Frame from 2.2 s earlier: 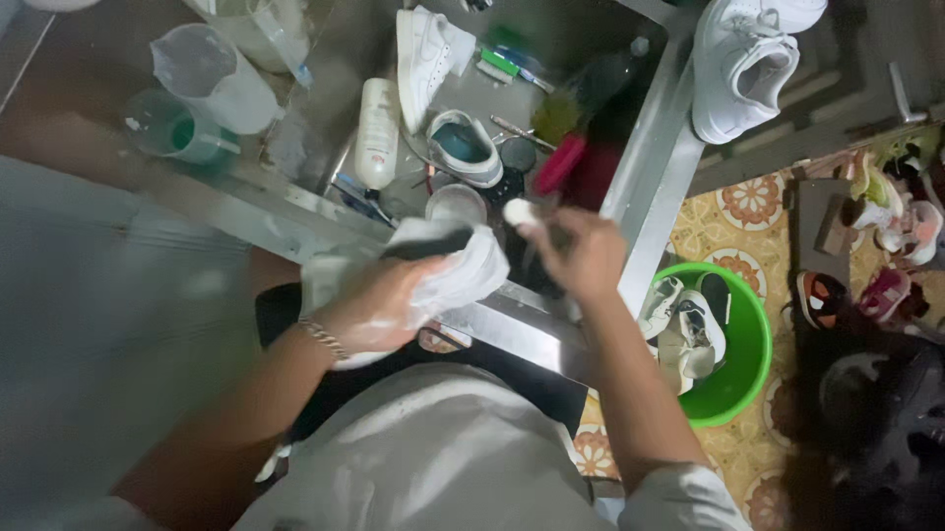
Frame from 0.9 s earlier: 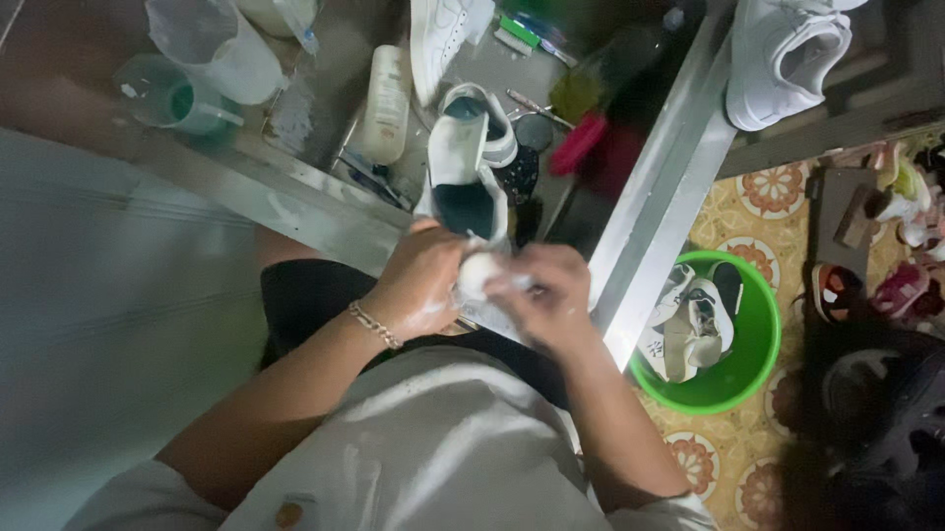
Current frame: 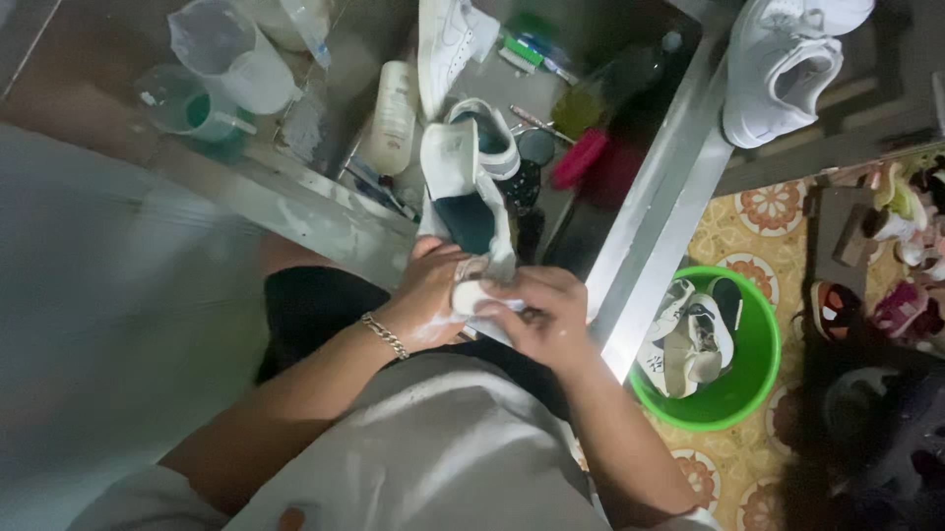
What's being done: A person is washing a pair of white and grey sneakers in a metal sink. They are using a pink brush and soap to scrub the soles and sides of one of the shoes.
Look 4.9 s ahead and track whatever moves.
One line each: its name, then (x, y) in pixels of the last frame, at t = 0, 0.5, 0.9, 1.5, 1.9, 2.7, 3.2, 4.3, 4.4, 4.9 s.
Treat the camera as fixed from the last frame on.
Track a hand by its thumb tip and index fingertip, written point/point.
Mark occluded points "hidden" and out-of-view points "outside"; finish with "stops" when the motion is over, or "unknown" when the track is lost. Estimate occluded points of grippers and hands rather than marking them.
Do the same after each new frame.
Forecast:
white and grey sneaker: (464, 209) (462, 212) (468, 218) (469, 226) (466, 236) (473, 230) (465, 232) (463, 245) stops
white scrub brush: (493, 301) (505, 259) (483, 278) (476, 278) (521, 233) (475, 273) (515, 224) (501, 226) (487, 239) (495, 234)
left hand: (488, 300)/(479, 289) (483, 301)/(482, 267) (487, 304)/(475, 252) (480, 320)/(464, 276) (478, 315)/(473, 269) (488, 329)/(472, 277) (470, 306)/(463, 276) (474, 324)/(468, 254) (473, 328)/(466, 254) (466, 298)/(474, 280)
right hand: (474, 301)/(480, 290) (491, 263)/(499, 260) (466, 278)/(466, 275) (469, 268)/(475, 264) (506, 233)/(516, 227) (458, 275)/(464, 268) (504, 228)/(514, 225) (488, 236)/(493, 234) (477, 243)/(483, 243) (486, 248)/(489, 242)

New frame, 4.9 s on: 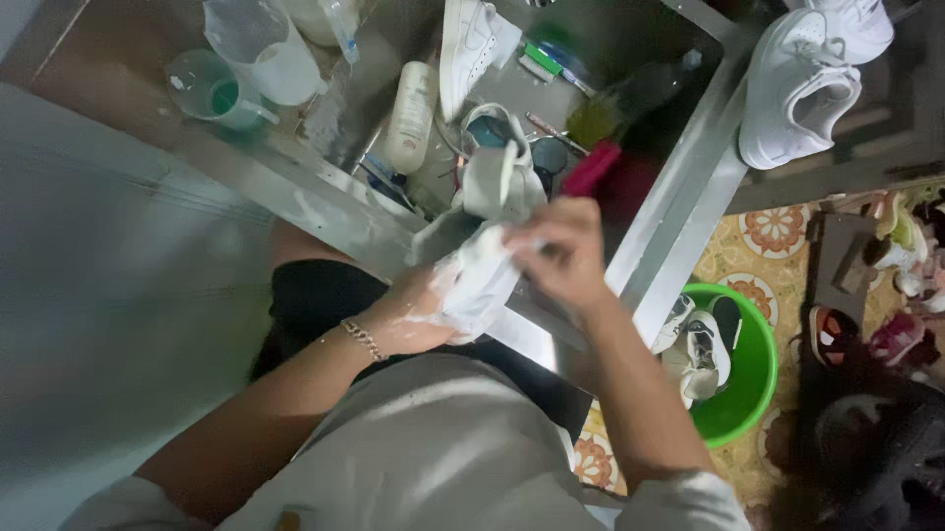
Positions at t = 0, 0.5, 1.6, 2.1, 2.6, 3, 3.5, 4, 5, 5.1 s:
white and grey sneaker: (477, 248) (483, 234) (479, 227) (482, 227) (488, 227) (487, 227) (474, 246) (455, 268) (483, 261) (486, 256)
white scrub brush: (514, 240) (474, 309) (532, 292) (552, 276) (514, 311) (552, 282) (535, 249) (531, 297) (527, 257) (481, 288)
left hand: (476, 301)/(484, 284) (478, 313)/(472, 251) (499, 308)/(483, 267) (494, 323)/(485, 279) (479, 313)/(481, 292) (476, 326)/(482, 312) (425, 344)/(422, 342) (461, 268)/(462, 258) (447, 238)/(485, 242) (447, 232)/(490, 237)
right hand: (504, 253)/(507, 248) (465, 309)/(467, 303) (522, 298)/(522, 299) (543, 274)/(539, 274) (502, 312)/(504, 312) (549, 277)/(548, 282) (508, 237)/(510, 248) (525, 328)/(538, 269) (521, 256)/(530, 255) (481, 297)/(485, 292)

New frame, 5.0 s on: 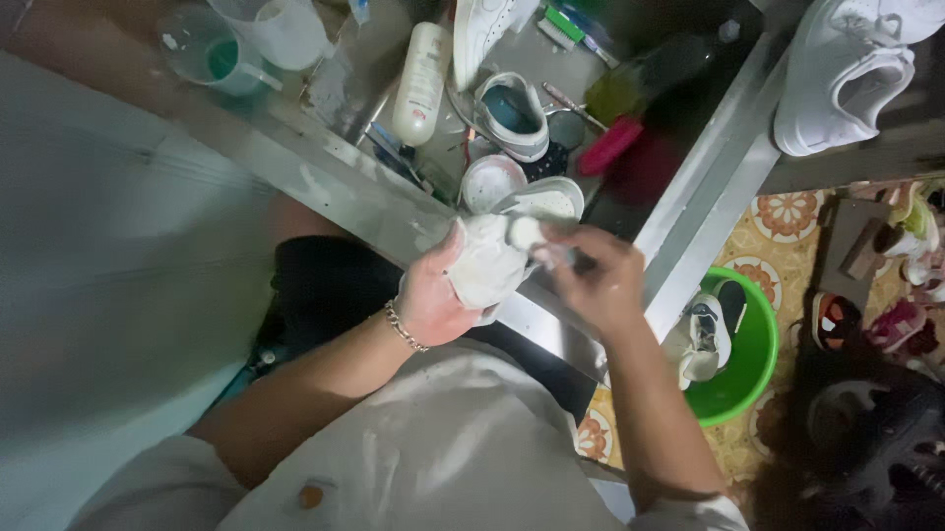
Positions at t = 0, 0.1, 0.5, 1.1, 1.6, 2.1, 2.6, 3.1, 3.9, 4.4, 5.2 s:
white scrub brush: (546, 246) (497, 278) (500, 295) (479, 314) (522, 248) (528, 241) (500, 278) (503, 268) (559, 241) (526, 270) (502, 293)
left hand: (461, 223)/(502, 228) (462, 217)/(507, 222) (454, 218)/(509, 215) (460, 220)/(515, 218) (466, 215)/(509, 205) (463, 218)/(508, 212) (498, 318)/(512, 298) (483, 305)/(511, 301) (525, 297)/(522, 279) (509, 299)/(512, 284) (498, 302)/(508, 294)
right hand: (540, 246)/(549, 244) (497, 288)/(501, 282) (498, 300)/(496, 299) (479, 325)/(466, 316) (521, 257)/(518, 247) (525, 250)/(517, 248) (497, 273)/(494, 283) (508, 272)/(501, 263) (558, 222)/(564, 225) (523, 267)/(518, 278) (503, 292)/(495, 288)

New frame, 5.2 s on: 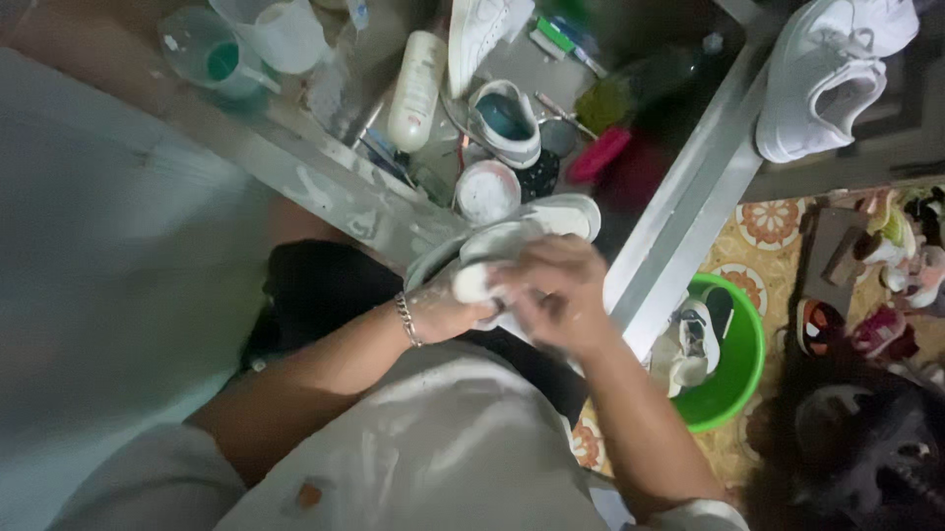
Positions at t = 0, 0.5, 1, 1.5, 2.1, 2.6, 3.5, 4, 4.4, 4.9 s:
white and grey sneaker: (499, 251) (493, 254) (496, 250) (498, 240) (512, 234) (530, 191) (545, 103) (556, 83) (580, 49) (578, 41)
white scrub brush: (498, 288) (507, 269) (572, 246) (543, 248) (628, 227) (615, 186) (593, 115) (598, 113) (607, 94) (605, 89)
left hand: (492, 303)/(502, 296) (492, 302)/(506, 300) (490, 299)/(474, 302) (472, 288)/(471, 271) (500, 257)/(496, 235) (498, 153)/(525, 147) outside (523, 51)/(515, 55) (554, 27)/(564, 29) (584, 5)/(569, 12)
right hand: (498, 286)/(490, 284) (501, 265)/(508, 272) (575, 234)/(569, 236) (543, 234)/(545, 244) (646, 215)/(647, 213) (528, 261)/(522, 221) (550, 136)/(564, 121) (545, 136)/(591, 108) (552, 110)/(616, 79) (542, 117)/(611, 71)

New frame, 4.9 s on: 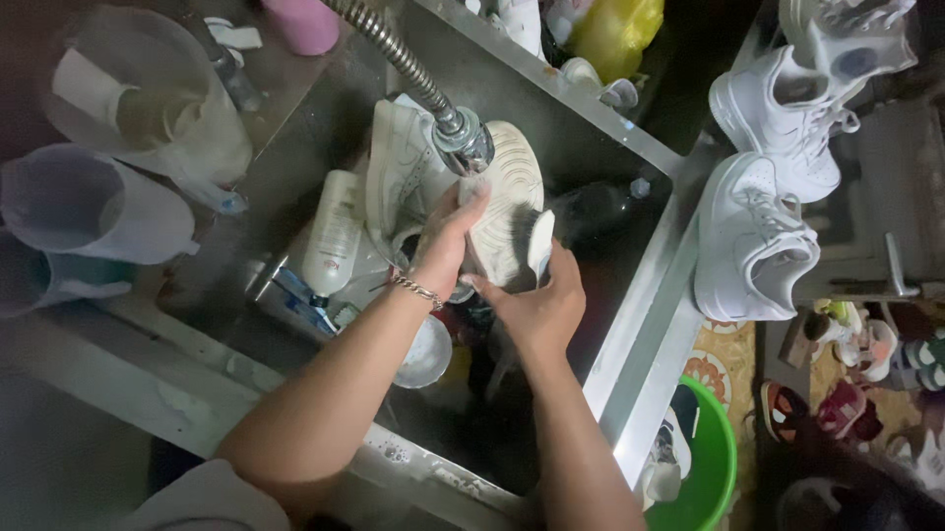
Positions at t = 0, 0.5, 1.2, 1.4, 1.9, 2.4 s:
white and grey sneaker: (502, 207) (496, 236) (496, 237) (496, 230) (510, 224) (496, 195)
white scrub brush: (536, 254) (550, 245) (543, 244) (543, 245) (558, 251) (554, 255)
left hand: (503, 181)/(493, 171) (458, 142)/(469, 153) (474, 162)/(482, 156) (473, 162)/(478, 150) (509, 196)/(476, 173) (518, 217)/(494, 198)
right hand: (470, 281)/(540, 235) (526, 246)/(530, 241) (525, 251)/(519, 244) (513, 261)/(522, 236) (522, 243)/(538, 225) (540, 255)/(545, 253)

